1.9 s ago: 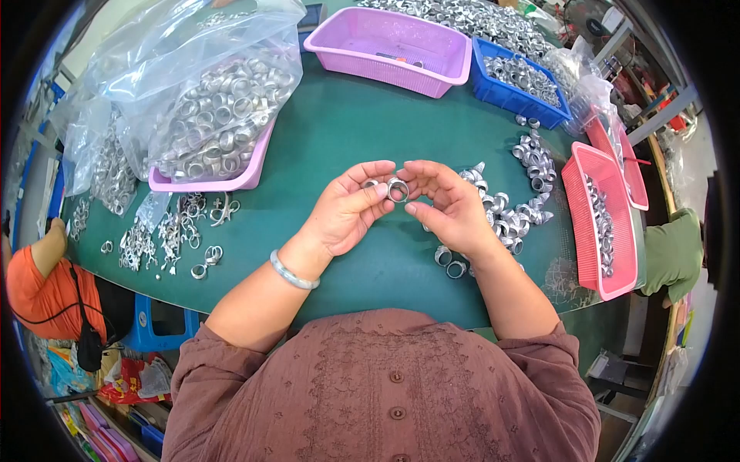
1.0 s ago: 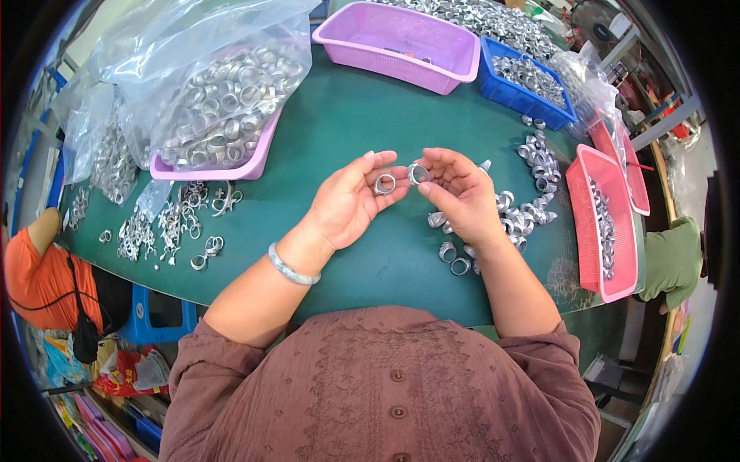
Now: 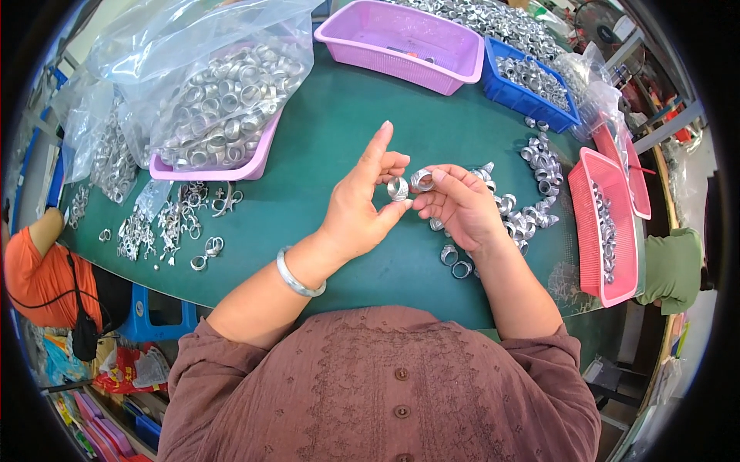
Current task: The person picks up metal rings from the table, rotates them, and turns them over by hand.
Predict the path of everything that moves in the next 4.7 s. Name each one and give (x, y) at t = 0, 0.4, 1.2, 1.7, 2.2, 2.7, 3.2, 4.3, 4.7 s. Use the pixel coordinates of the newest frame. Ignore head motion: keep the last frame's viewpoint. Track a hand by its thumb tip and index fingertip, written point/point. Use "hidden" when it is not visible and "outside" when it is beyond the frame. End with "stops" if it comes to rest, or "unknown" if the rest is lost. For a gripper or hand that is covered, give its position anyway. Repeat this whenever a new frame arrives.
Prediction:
silver metal ring: (450, 255) (450, 255) (450, 255) (450, 255) (450, 255) (446, 251) (430, 262) (398, 251) (402, 253)
silver metal ring: (461, 269) (461, 269) (461, 269) (461, 269) (461, 269) (458, 268) (452, 265) (419, 257) (424, 259)
left hand: (404, 203)/(385, 125) (405, 203)/(403, 140) (210, 5)/outside (399, 162)/(419, 136) (413, 260)/(424, 228) (447, 258)/(441, 239) (428, 269)/(424, 253) (396, 256)/(401, 232) (389, 250)/(408, 233)
right hand: (441, 171)/(427, 172) (435, 174)/(420, 174) (531, 362)/(525, 355) (507, 371)/(495, 367) (492, 253)/(487, 238) (462, 276)/(468, 259) (450, 278)/(460, 262) (421, 271)/(412, 242) (432, 268)/(415, 243)

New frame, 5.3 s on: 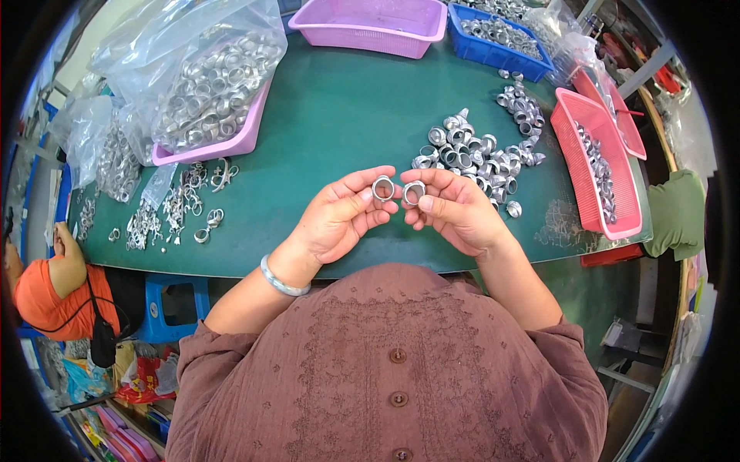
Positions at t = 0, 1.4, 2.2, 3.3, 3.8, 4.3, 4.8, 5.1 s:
silver metal ring: (383, 188) (378, 191) (386, 207) hidden hidden hidden hidden hidden
silver metal ring: (421, 163) (421, 163) (421, 163) (421, 163) (414, 166) (392, 160) (395, 169) (396, 171)
silver metal ring: hidden hidden hidden hidden (431, 150) (417, 160) (414, 168) (415, 170)
left hand: (370, 189)/(390, 171) (381, 203)/(371, 142) (405, 211)/(406, 188) outside (417, 172)/(408, 165) (385, 138)/(403, 159) (385, 160)/(407, 168) (383, 163)/(404, 169)
right hand: (423, 198)/(404, 178) (420, 205)/(415, 165) (410, 213)/(434, 143) (458, 151)/(450, 136) (440, 157)/(431, 150) (426, 158)/(414, 162) (430, 162)/(413, 167) (431, 164)/(413, 169)

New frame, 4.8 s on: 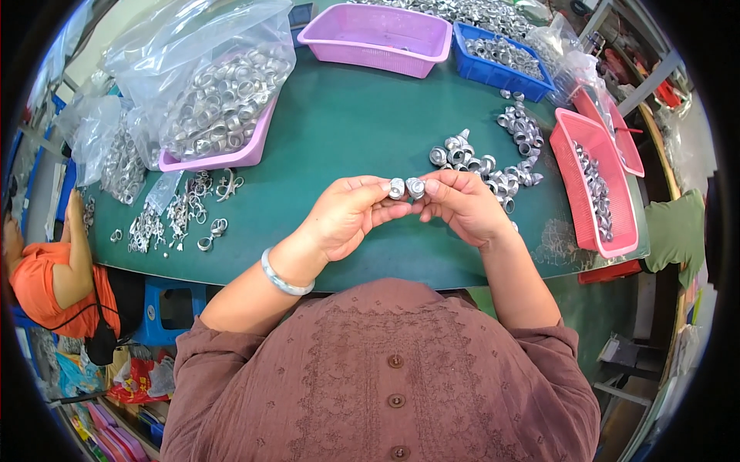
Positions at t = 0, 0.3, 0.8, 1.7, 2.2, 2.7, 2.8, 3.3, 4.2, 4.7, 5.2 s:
silver metal ring: (397, 188) (398, 190) (396, 193) (387, 194) (380, 188) (391, 196) (392, 197) (388, 197) hidden hidden hidden
silver metal ring: hidden hidden hidden hidden hidden hidden hidden hidden (430, 190) (435, 191) (411, 184)
left hand: (387, 179)/(408, 187) (385, 182)/(405, 188) (386, 189)/(392, 178) (375, 198)/(393, 174) (385, 202)/(385, 162) (390, 210)/(386, 144) (390, 210)/(386, 145) (393, 212)/(383, 147) (174, 3)/outside (436, 200)/(429, 176) (413, 191)/(406, 184)
right hand: (431, 182)/(414, 186) (431, 184)/(414, 189) (427, 196)/(422, 173) (420, 208)/(431, 158) (438, 182)/(422, 167) (434, 184)/(412, 183) (433, 186)/(411, 184) (425, 186)/(403, 189) (457, 174)/(445, 163) (446, 178)/(454, 165) (436, 169)/(439, 155)

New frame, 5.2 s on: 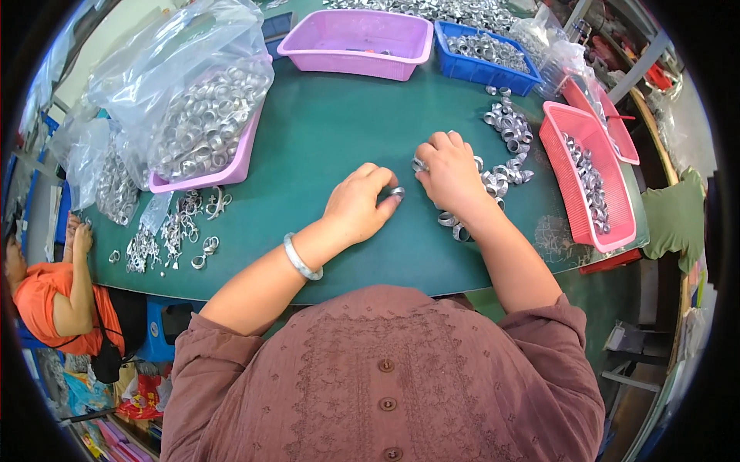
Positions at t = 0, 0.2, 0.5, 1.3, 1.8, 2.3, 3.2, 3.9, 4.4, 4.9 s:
silver metal ring: (397, 192) (400, 199) (390, 194) (378, 213) (379, 215) (378, 208) (374, 203) (376, 210) (372, 213) (370, 214)
silver metal ring: (420, 165) (411, 174) (414, 172) (390, 218) (395, 214) (397, 211) (406, 204) (396, 213) (390, 215) (390, 217)
left hand: (399, 199)/(391, 192) (402, 207)/(392, 201) (386, 209)/(383, 204) (377, 228)/(371, 181) (379, 233)/(371, 182) (376, 225)/(372, 181) (360, 205)/(377, 182) (377, 225)/(378, 181) (379, 228)/(354, 158) (379, 228)/(354, 157)
right hand: (422, 173)/(424, 159) (419, 182)/(418, 174) (419, 190)/(421, 177) (395, 227)/(395, 193) (397, 221)/(395, 176) (398, 223)/(401, 182) (415, 209)/(409, 177) (403, 222)/(413, 160) (403, 225)/(416, 161) (404, 226)/(413, 168)

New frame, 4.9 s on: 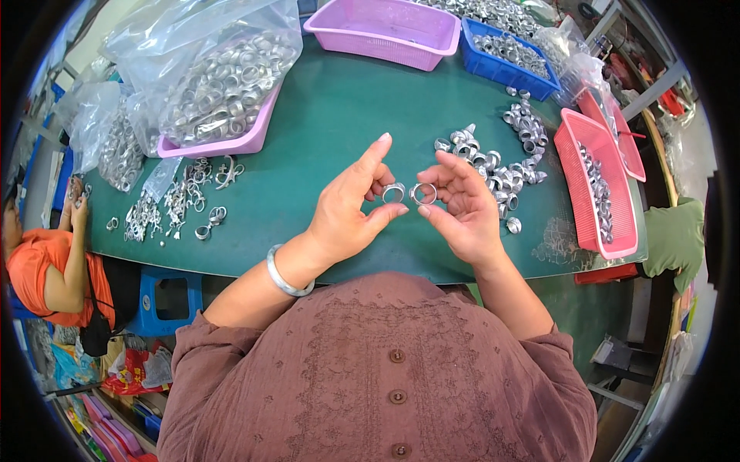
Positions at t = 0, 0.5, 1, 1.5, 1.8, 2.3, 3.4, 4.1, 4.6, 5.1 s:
silver metal ring: (393, 194) (400, 207) (405, 216) (405, 219) (405, 219) (407, 202) (442, 139) hidden hidden hidden
silver metal ring: (424, 194) (419, 202) (423, 209) (421, 211) (420, 212) (430, 205) (480, 184) (489, 170) (471, 173) (445, 194)
silver metal ring: (442, 144) (442, 144) (442, 144) (442, 144) (442, 144) (442, 144) (442, 144) (432, 149) (428, 163) (416, 191)
left hand: (398, 209)/(385, 134) (402, 216)/(395, 142) (405, 225)/(407, 151) (405, 228)/(409, 152) (405, 228)/(414, 155) (410, 210)/(397, 137) (450, 123)/(449, 120) (431, 163)/(437, 136) (428, 155)/(428, 159) (406, 171)/(421, 180)
right hand: (424, 210)/(439, 153) (417, 199)/(411, 193) (413, 211)/(412, 208) (414, 213)/(411, 214) (414, 212)/(410, 215) (431, 198)/(423, 197) (484, 183)/(477, 177) (498, 174)/(501, 151) (473, 183)/(474, 161) (448, 211)/(450, 168)

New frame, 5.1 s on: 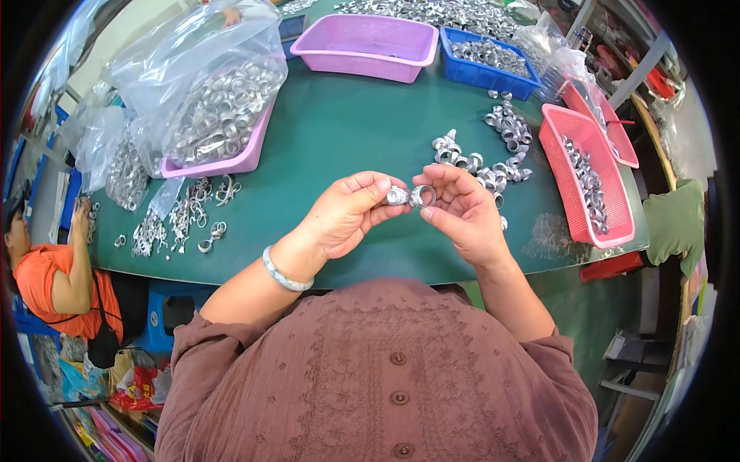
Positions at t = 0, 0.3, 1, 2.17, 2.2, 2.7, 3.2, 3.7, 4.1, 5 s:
silver metal ring: (423, 196) (412, 206) (417, 182) (378, 204) (375, 205) hidden hidden hidden hidden hidden
silver metal ring: (397, 196) (384, 206) (382, 193) hidden hidden hidden hidden hidden hidden hidden
silver metal ring: hidden hidden hidden hidden hidden hidden (433, 171) (429, 178) (412, 176) (402, 176)
silver metal ring: hidden hidden hidden hidden hidden hidden (436, 146) (431, 148) (430, 151) (423, 177)
left hand: (385, 178)/(400, 185) (372, 187)/(389, 190) (367, 176)/(390, 181) (367, 173)/(389, 181) (368, 173)/(388, 179) (175, 9)/outside (423, 177)/(426, 156) (424, 188)/(417, 176) (414, 192)/(419, 167) (395, 193)/(398, 146)
right hand: (427, 212)/(426, 171) (415, 221)/(413, 179) (431, 176)/(414, 177) (395, 206)/(387, 179) (396, 205)/(388, 177) (456, 150)/(452, 136) (444, 148)/(440, 140) (439, 152)/(438, 147) (433, 165)/(430, 143) (427, 190)/(429, 142)

